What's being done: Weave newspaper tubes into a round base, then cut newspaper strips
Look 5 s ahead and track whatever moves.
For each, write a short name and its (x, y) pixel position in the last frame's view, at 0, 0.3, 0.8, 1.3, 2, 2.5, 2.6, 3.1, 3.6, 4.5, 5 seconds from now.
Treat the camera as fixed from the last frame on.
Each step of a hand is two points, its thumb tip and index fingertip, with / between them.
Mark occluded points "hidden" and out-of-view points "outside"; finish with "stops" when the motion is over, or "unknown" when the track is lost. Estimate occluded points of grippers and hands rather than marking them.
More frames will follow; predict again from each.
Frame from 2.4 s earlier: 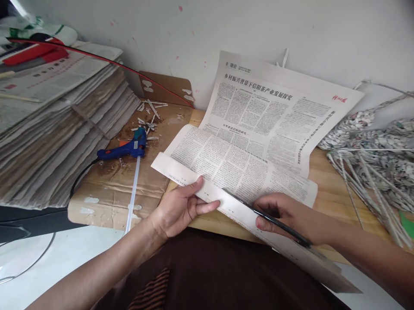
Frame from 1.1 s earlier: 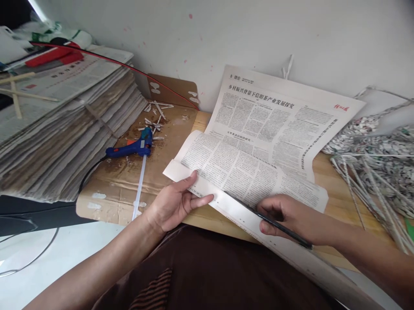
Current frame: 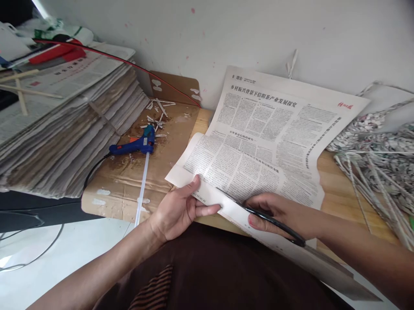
black scissors: (257, 214) (259, 217) (258, 216) (253, 216) (254, 216) (252, 216) (252, 216) (252, 215) (245, 213) (238, 210) (232, 210)
large newspaper sheet: (267, 146) (267, 148) (268, 148) (265, 150) (269, 153) (269, 156) (268, 156) (269, 156) (268, 156) (264, 156) (262, 156)
long newspaper margin strip: (249, 224) (248, 226) (248, 225) (248, 228) (254, 232) (254, 234) (254, 234) (254, 236) (250, 233) (248, 235) (247, 236)
left hand: (201, 179)/(208, 175) (201, 179)/(208, 175) (202, 179)/(208, 176) (202, 180)/(209, 177) (196, 177)/(201, 172) (195, 180)/(203, 178) (195, 180)/(203, 179) (193, 179)/(203, 179) (192, 178)/(202, 179) (187, 176)/(205, 181) (183, 176)/(201, 180)
right hand: (244, 225)/(253, 227) (244, 226)/(256, 228) (246, 227)/(264, 226) (239, 226)/(257, 225) (242, 229)/(263, 223) (236, 226)/(257, 222) (237, 225)/(257, 223) (237, 226)/(261, 219) (228, 219)/(250, 218) (221, 218)/(245, 214) (213, 220)/(242, 213)

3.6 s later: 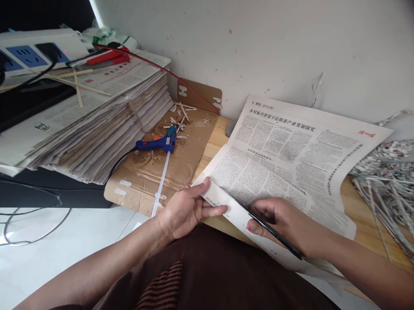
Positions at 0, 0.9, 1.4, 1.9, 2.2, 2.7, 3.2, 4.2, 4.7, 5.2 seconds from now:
black scissors: (262, 224) (255, 220) (251, 218) (244, 213) (242, 213) (240, 211) (241, 213) (235, 211) (231, 207) (224, 202)
long newspaper margin strip: (267, 245) (265, 246) (263, 247) (259, 244) (258, 246) (256, 246) (257, 247) (255, 247) (252, 244) (249, 240)
left hand: (210, 182)/(219, 183) (206, 179)/(222, 187) (202, 179)/(218, 185) (203, 180)/(219, 187) (202, 181)/(219, 188) (200, 182)/(215, 188) (200, 183)/(215, 188) (200, 183)/(215, 188) (199, 183)/(214, 187) (195, 181)/(209, 187)
right hand: (245, 227)/(265, 230) (238, 225)/(261, 225) (232, 225)/(259, 223) (226, 220)/(254, 218) (223, 219)/(247, 220) (223, 219)/(242, 221) (224, 221)/(243, 222) (217, 218)/(236, 223) (213, 213)/(232, 219) (206, 209)/(225, 214)

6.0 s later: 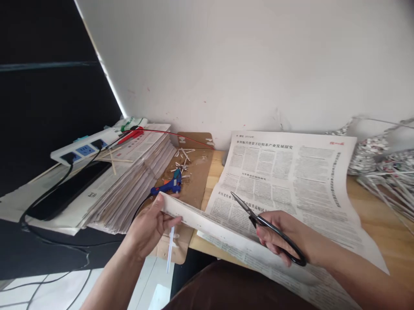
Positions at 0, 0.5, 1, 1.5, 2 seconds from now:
black scissors: (264, 224) (300, 246) (305, 232) (260, 213) (267, 220)
long newspaper margin strip: (233, 244) (236, 218) (235, 212) (234, 205) (241, 220)
left hand: (168, 199)/(177, 198) (180, 187)/(181, 183) (181, 180)/(181, 177) (217, 187)/(213, 186) (207, 191)/(204, 179)
right hand: (253, 230)/(267, 241) (291, 266)/(310, 257) (299, 241)/(312, 242) (260, 229)/(262, 218) (270, 231)/(274, 228)

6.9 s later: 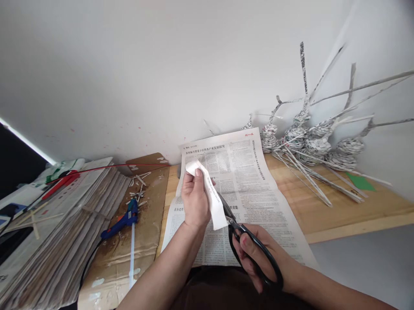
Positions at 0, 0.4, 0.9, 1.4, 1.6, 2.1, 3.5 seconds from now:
black scissors: (243, 235) (251, 233) (253, 240) (254, 237) (258, 235) stops
long newspaper margin strip: (211, 195) (217, 195) (217, 204) (221, 207) (222, 204) (222, 206) (221, 211)
left hand: (202, 169)/(202, 168) (206, 178)/(204, 172) (198, 173)/(200, 171) (203, 178)/(206, 175) (200, 177)/(203, 174) (200, 178)/(204, 176) (219, 204)/(202, 174)
right hand: (238, 233)/(239, 253) (246, 234)/(254, 251) (252, 244)/(253, 261) (255, 234)/(239, 257) (259, 234)/(244, 257) (257, 229)/(243, 258) (257, 227)/(253, 264)

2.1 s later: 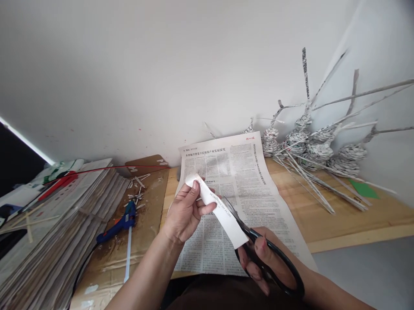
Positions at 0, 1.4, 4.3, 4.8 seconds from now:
long newspaper margin strip: (221, 212) (220, 217) (235, 243) (224, 226)
left hand: (200, 182)/(204, 180) (218, 209)/(201, 177) (209, 204)/(215, 203) (206, 197)/(212, 197)
right hand: (258, 238)/(243, 268) (257, 236)/(253, 274) unknown

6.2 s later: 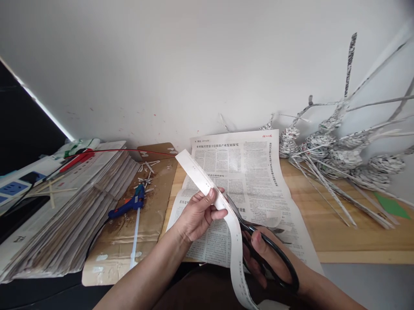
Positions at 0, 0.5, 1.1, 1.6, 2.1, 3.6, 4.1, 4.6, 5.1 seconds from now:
black scissors: (252, 234) (252, 235) (251, 238) (251, 235) (249, 231) (244, 231) stops
long newspaper margin strip: (234, 227) (233, 231) (234, 239) (232, 239) (230, 229) (229, 229) (228, 227) (221, 231) (224, 230)
left hand: (217, 193)/(222, 192) (224, 199)/(226, 198) (219, 193)/(223, 194) (226, 199)/(227, 199) (225, 196)/(229, 199) (216, 190)/(219, 193) (223, 195)/(223, 196) (222, 194)/(224, 199) (222, 195)/(225, 200)
right hand: (250, 231)/(252, 265) (248, 232)/(245, 261) (245, 236)/(252, 262) (248, 231)/(249, 258) (244, 228)/(242, 254) (237, 232)/(245, 252) (238, 225)/(243, 249) (236, 224)/(237, 246) (235, 230)/(241, 247)

